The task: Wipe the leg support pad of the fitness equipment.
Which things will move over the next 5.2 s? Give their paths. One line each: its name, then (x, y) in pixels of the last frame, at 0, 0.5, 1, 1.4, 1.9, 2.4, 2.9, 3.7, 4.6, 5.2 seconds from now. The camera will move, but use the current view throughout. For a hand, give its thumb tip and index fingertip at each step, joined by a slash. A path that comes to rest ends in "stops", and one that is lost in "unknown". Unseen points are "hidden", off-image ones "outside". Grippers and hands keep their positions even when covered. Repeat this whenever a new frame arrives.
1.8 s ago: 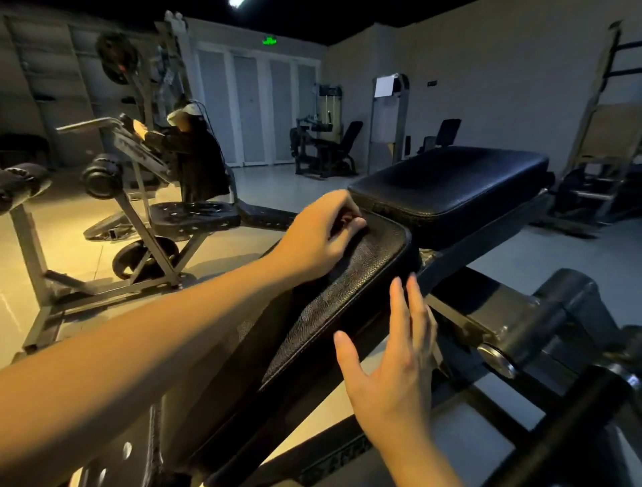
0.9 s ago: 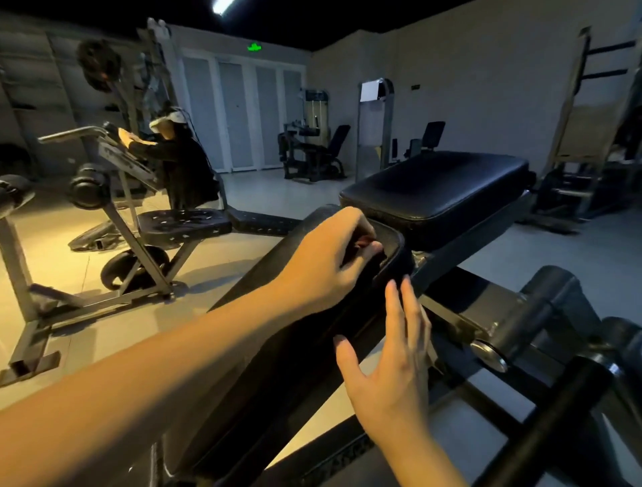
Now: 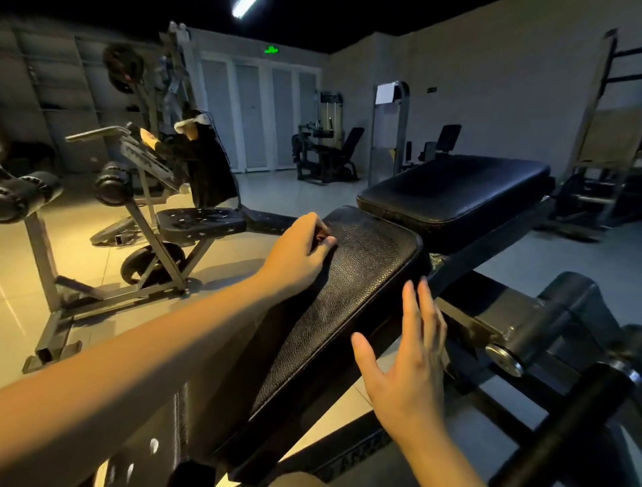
small reddish-brown cloth: (320, 238) (309, 234) (321, 217) (321, 209) (329, 205) (349, 208) (363, 215) (334, 216) (304, 235) (297, 230)
left hand: (332, 239)/(323, 239) (322, 235)/(314, 237) (333, 219)/(324, 223) (331, 210)/(319, 215) (341, 205)/(329, 211) (361, 210)/(348, 215) (376, 216)/(365, 217) (344, 219)/(332, 223) (316, 236)/(307, 238) (307, 231)/(297, 234)

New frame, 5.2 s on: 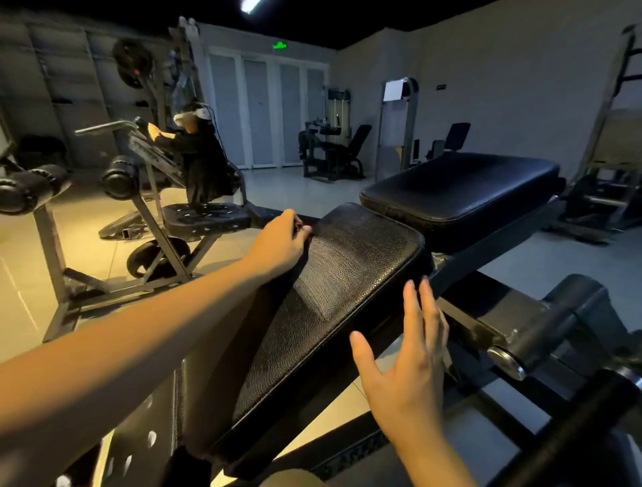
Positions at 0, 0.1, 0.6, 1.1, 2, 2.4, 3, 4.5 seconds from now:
small reddish-brown cloth: (299, 227) (307, 228) (329, 216) (338, 209) (330, 198) (347, 202) (311, 215) (292, 233)
left hand: (309, 228)/(299, 230) (320, 230)/(310, 232) (344, 218)/(334, 219) (349, 210)/(336, 214) (338, 198)/(325, 204) (357, 205)/(344, 207) (319, 213)/(306, 217) (303, 232)/(294, 234)

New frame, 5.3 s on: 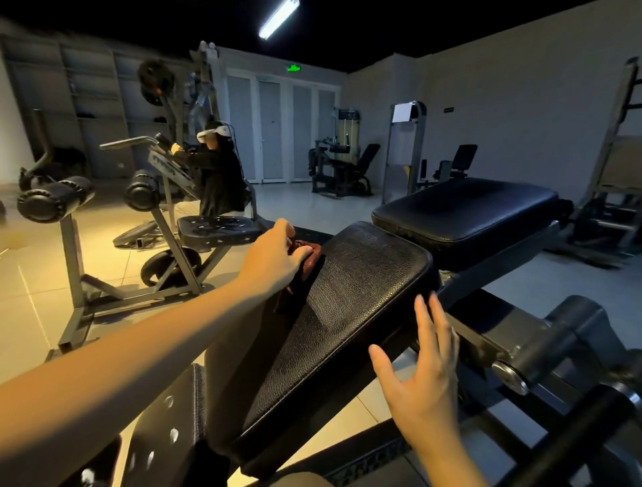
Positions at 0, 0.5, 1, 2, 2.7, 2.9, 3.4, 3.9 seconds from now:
small reddish-brown cloth: (306, 258) (305, 258) (311, 267) (348, 263) (349, 232) (418, 257) (419, 242) (389, 223)
left hand: (311, 245)/(294, 236) (316, 265)/(305, 258) (303, 273)/(309, 258) (344, 277)/(350, 256) (338, 239)/(339, 233) (404, 268)/(414, 250) (403, 250)/(411, 232) (380, 228)/(382, 217)

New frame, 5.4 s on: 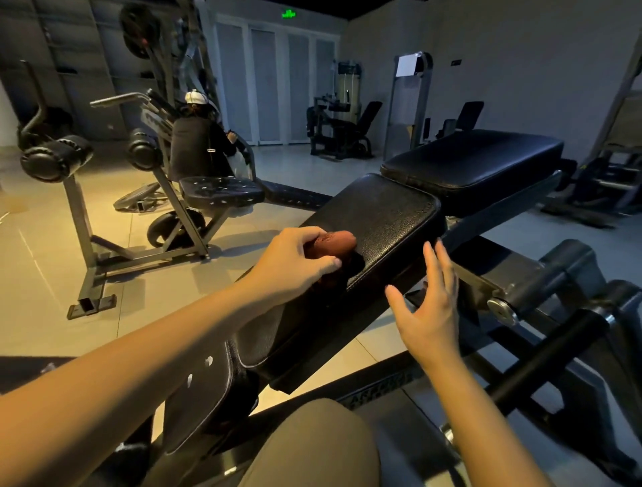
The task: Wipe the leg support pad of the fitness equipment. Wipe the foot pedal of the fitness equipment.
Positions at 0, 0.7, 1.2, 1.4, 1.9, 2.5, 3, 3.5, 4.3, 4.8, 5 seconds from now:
small reddish-brown cloth: (334, 249) (330, 366) (272, 421) (271, 444) (207, 469) (219, 447) (214, 449) (206, 466) (190, 472) outside outside
left hand: (342, 259)/(338, 244) (341, 358)/(332, 327) (283, 456)/(281, 385) (274, 473)/(260, 418) (185, 458)/(182, 467) (178, 431)/(175, 407) (186, 429)/(183, 402) stops
right hand: (389, 286)/(424, 242) (359, 346)/(351, 349) (293, 415)/(298, 395) (285, 422)/(285, 404) (221, 438)/(230, 428) (234, 421)/(238, 417) (234, 421)/(236, 423) (230, 426)/(229, 430) (217, 436)/(212, 440) (203, 450)/(200, 451) (205, 448)/(201, 451)

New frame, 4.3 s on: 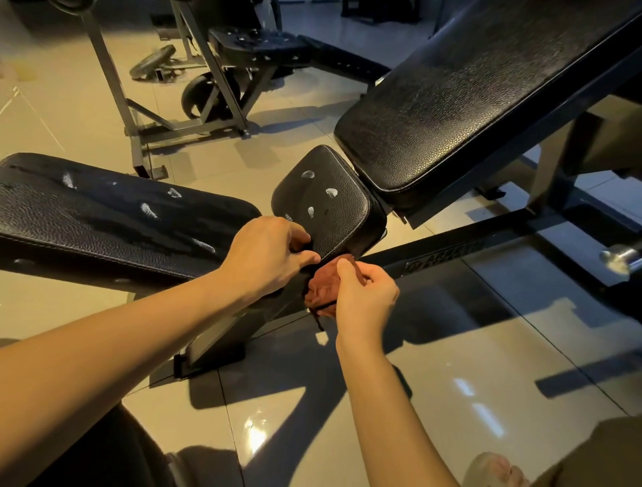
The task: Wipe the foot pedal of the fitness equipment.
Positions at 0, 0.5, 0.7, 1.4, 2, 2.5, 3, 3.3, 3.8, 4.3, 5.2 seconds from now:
small reddish-brown cloth: (326, 286) (319, 299) (319, 301) (322, 288) (328, 292) (327, 287) (328, 289) (395, 240) (321, 291) (342, 271) (338, 224)
left hand: (322, 247)/(311, 229) (323, 249)/(312, 231) (322, 247)/(312, 231) (324, 248)/(312, 234) (322, 248)/(311, 232) (324, 247)/(311, 230) (323, 247)/(311, 230) (323, 249)/(310, 232) (322, 250)/(311, 233) (323, 249)/(311, 231) (356, 245)/(347, 220)
right hand: (347, 259)/(343, 263) (335, 270)/(332, 271) (336, 269)/(333, 271) (341, 262)/(336, 265) (347, 263)/(343, 265) (342, 262)/(339, 265) (341, 262)/(340, 267) (416, 223)/(424, 223) (335, 268)/(343, 268) (359, 247)/(370, 242) (370, 220)/(355, 214)

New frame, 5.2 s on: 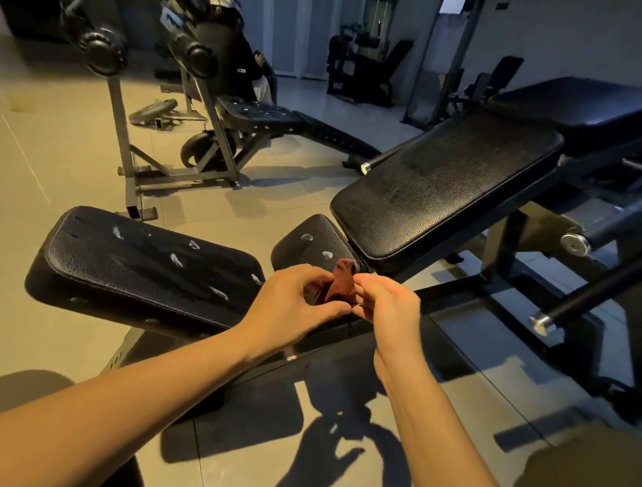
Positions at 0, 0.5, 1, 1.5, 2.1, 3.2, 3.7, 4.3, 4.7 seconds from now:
small reddish-brown cloth: (339, 283) (326, 279) (305, 262) (302, 255) (304, 230) (305, 224) (293, 237) (300, 258) (290, 248)
left hand: (354, 301)/(346, 280) (326, 261)/(327, 259) (308, 236)/(306, 234) (305, 249)/(303, 248) (306, 228)/(308, 226) (307, 225)/(306, 223) (295, 236)/(295, 231) (300, 259)/(303, 255) (291, 248)/(293, 243)
right hand: (362, 281)/(352, 275) (347, 265)/(354, 258) (311, 258)/(316, 269) (345, 262)/(359, 229) (349, 288)/(360, 235) stops

